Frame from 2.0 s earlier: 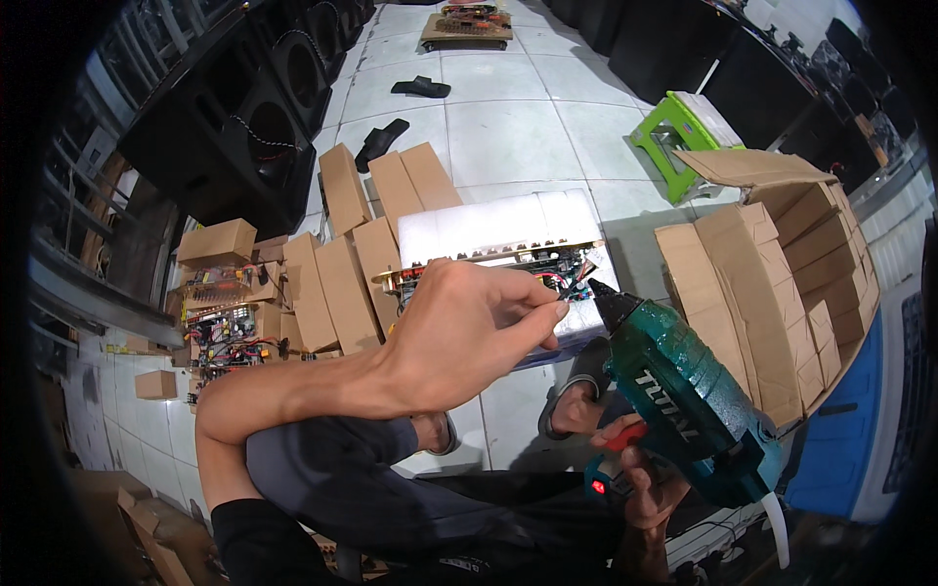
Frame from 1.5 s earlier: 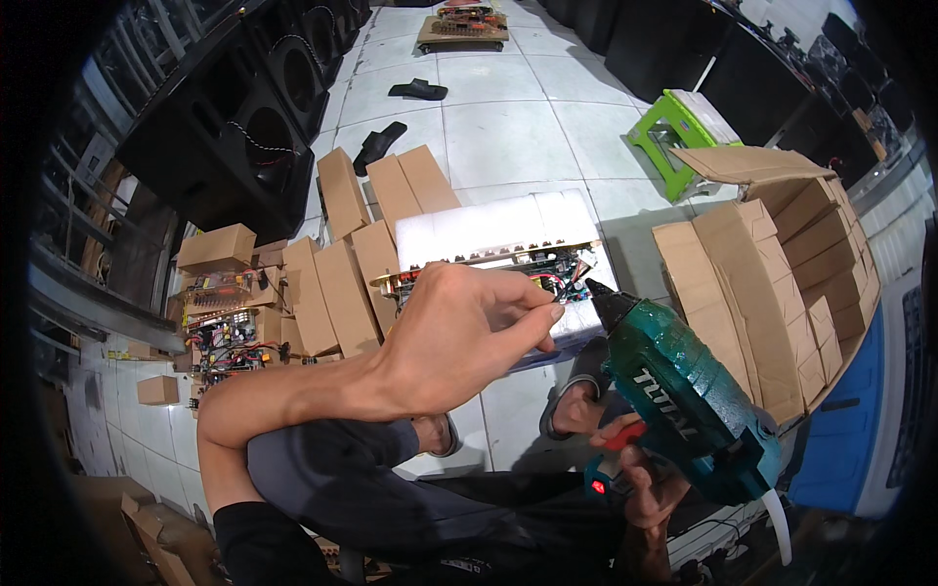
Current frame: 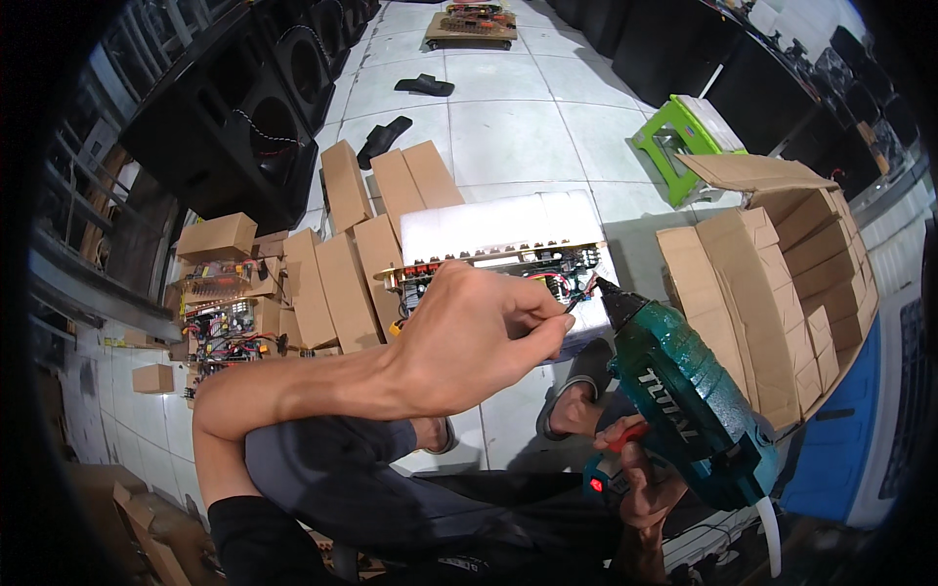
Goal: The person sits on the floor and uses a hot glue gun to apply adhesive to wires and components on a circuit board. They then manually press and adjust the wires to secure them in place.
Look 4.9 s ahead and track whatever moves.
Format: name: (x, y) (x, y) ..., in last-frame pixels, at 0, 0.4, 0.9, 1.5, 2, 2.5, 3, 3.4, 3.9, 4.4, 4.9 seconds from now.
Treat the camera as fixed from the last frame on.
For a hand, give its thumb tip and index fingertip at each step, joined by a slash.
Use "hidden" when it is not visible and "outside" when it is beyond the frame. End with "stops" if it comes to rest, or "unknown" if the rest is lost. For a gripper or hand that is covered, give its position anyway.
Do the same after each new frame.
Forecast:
right hand: (629, 447)/(629, 421) (634, 449)/(637, 416) (633, 456)/(636, 415) (635, 450)/(634, 419) (637, 453)/(642, 415) (634, 456)/(630, 423) (637, 454)/(631, 423) (621, 468)/(623, 425) (640, 453)/(638, 418) stops

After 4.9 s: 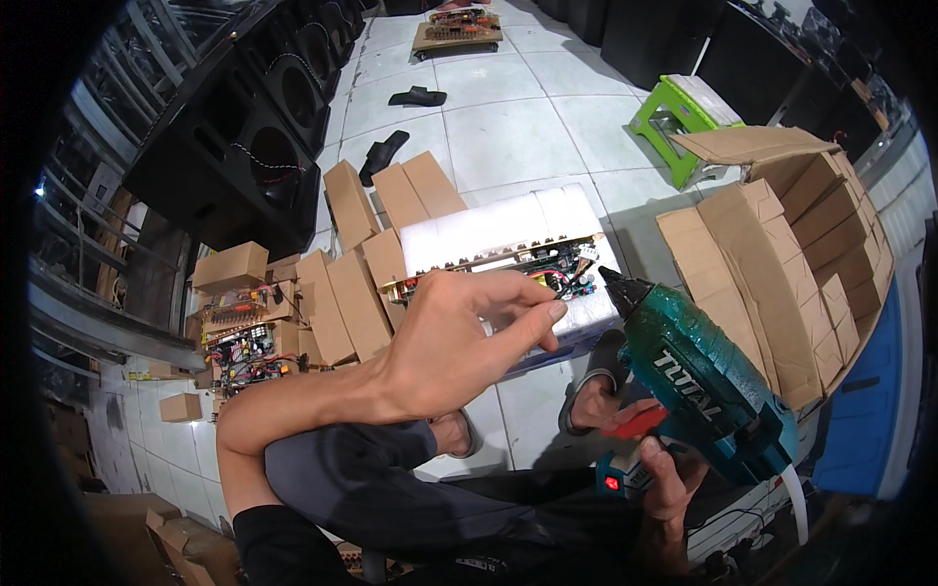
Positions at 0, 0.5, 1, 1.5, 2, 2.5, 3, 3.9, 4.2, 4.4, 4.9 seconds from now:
teal hot glue gun: (696, 384) (682, 370) (753, 360) (825, 519) (711, 489) (713, 488) hidden hidden hidden hidden hidden
red and black wire with connector: (566, 289) (568, 284) (541, 269) (447, 280) (429, 267) (537, 240) (537, 226) (511, 228) (506, 224) (517, 226) (513, 222)
left hand: (552, 314)/(550, 314) (549, 308)/(556, 314) (524, 268)/(529, 279) (470, 217)/(473, 225) (455, 202)/(460, 208) (536, 233)/(526, 245) (539, 249)/(537, 257) (496, 252)/(505, 265) (496, 246)/(504, 263) stops
right hand: (644, 446)/(642, 405) (642, 434)/(639, 393) (763, 430)/(702, 393) (805, 530)/(796, 512) (708, 498)/(692, 498) (696, 496)/(689, 502) (755, 503)/(762, 499) (561, 385)/(564, 374) (569, 308)/(569, 301) (559, 266)/(563, 256) (540, 244)/(546, 244)

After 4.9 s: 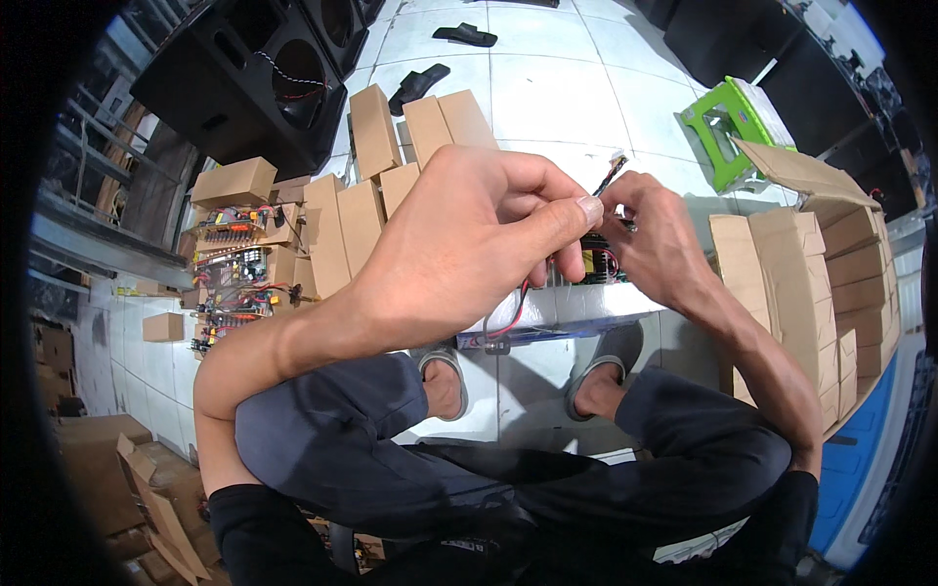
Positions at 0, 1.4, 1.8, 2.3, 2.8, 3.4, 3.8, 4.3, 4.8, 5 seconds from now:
right hand: (598, 216)/(602, 216) (635, 233)/(643, 229) (625, 262)/(625, 255) (620, 262)/(620, 250) (632, 274)/(633, 264) (636, 279)/(634, 269) (642, 272)/(645, 266) (627, 297)/(631, 294) (634, 265)/(629, 254) (629, 265)/(626, 254)

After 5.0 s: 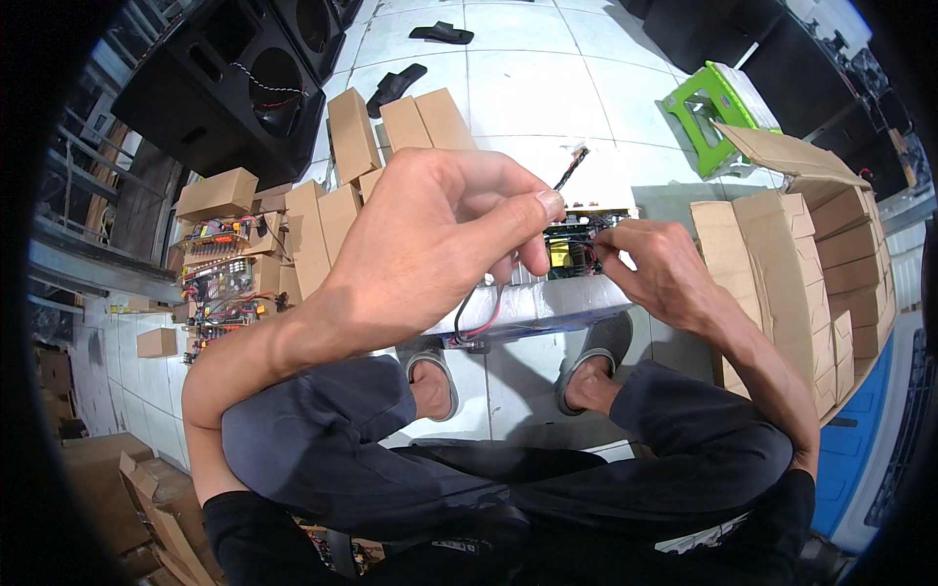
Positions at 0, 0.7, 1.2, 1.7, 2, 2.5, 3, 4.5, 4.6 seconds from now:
red and black wire with connector: (561, 182) (559, 181) (564, 182) (565, 183) (563, 183) (563, 184) (567, 184) (549, 202) (548, 203)
left hand: (543, 202)/(551, 217) (537, 205)/(549, 217) (542, 205)/(550, 220) (539, 205)/(551, 217) (536, 206)/(548, 218) (550, 206)/(548, 224) (552, 207)/(549, 226) (561, 223)/(547, 226) (560, 224)/(547, 226)
right hand: (608, 256)/(604, 245) (616, 265)/(629, 263) (608, 256)/(604, 245) (608, 265)/(609, 254) (608, 270)/(609, 260) (608, 274)/(608, 271) (609, 269)/(609, 277) (609, 263)/(605, 248) (608, 263)/(604, 247)

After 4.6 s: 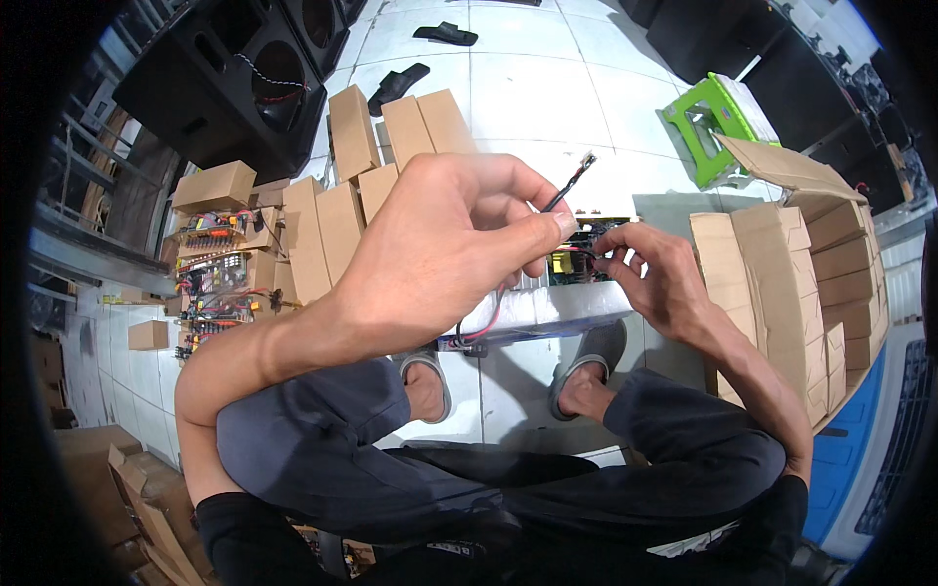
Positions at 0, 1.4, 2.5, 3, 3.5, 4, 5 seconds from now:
red and black wire with connector: (555, 201) (549, 206) (537, 196) (535, 199) (537, 192) (552, 187) (556, 190)
left hand: (568, 222)/(552, 224) (559, 223)/(551, 227) (547, 219)/(542, 222) (543, 223)/(537, 222) (546, 217)/(540, 221) (559, 215)/(551, 214) (561, 211)/(551, 218)
right hand: (607, 264)/(605, 249) (604, 282)/(602, 271) (599, 282)/(595, 267) (600, 283)/(592, 264) (601, 279)/(597, 261) (647, 262)/(643, 243) (611, 262)/(611, 251)

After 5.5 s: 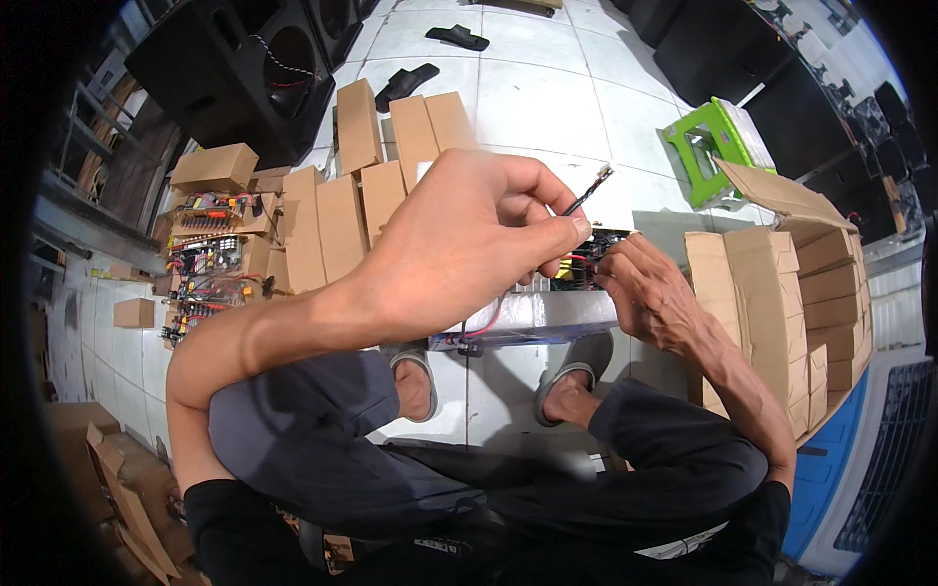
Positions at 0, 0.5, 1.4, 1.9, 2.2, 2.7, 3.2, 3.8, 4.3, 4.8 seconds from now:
right hand: (609, 283)/(608, 275) (616, 296)/(619, 288) (624, 286)/(628, 276) (601, 295)/(606, 277) (610, 277)/(610, 265) (616, 287)/(607, 274) (621, 269)/(626, 264) (607, 278)/(607, 264) (613, 282)/(617, 270) (619, 267)/(627, 262)

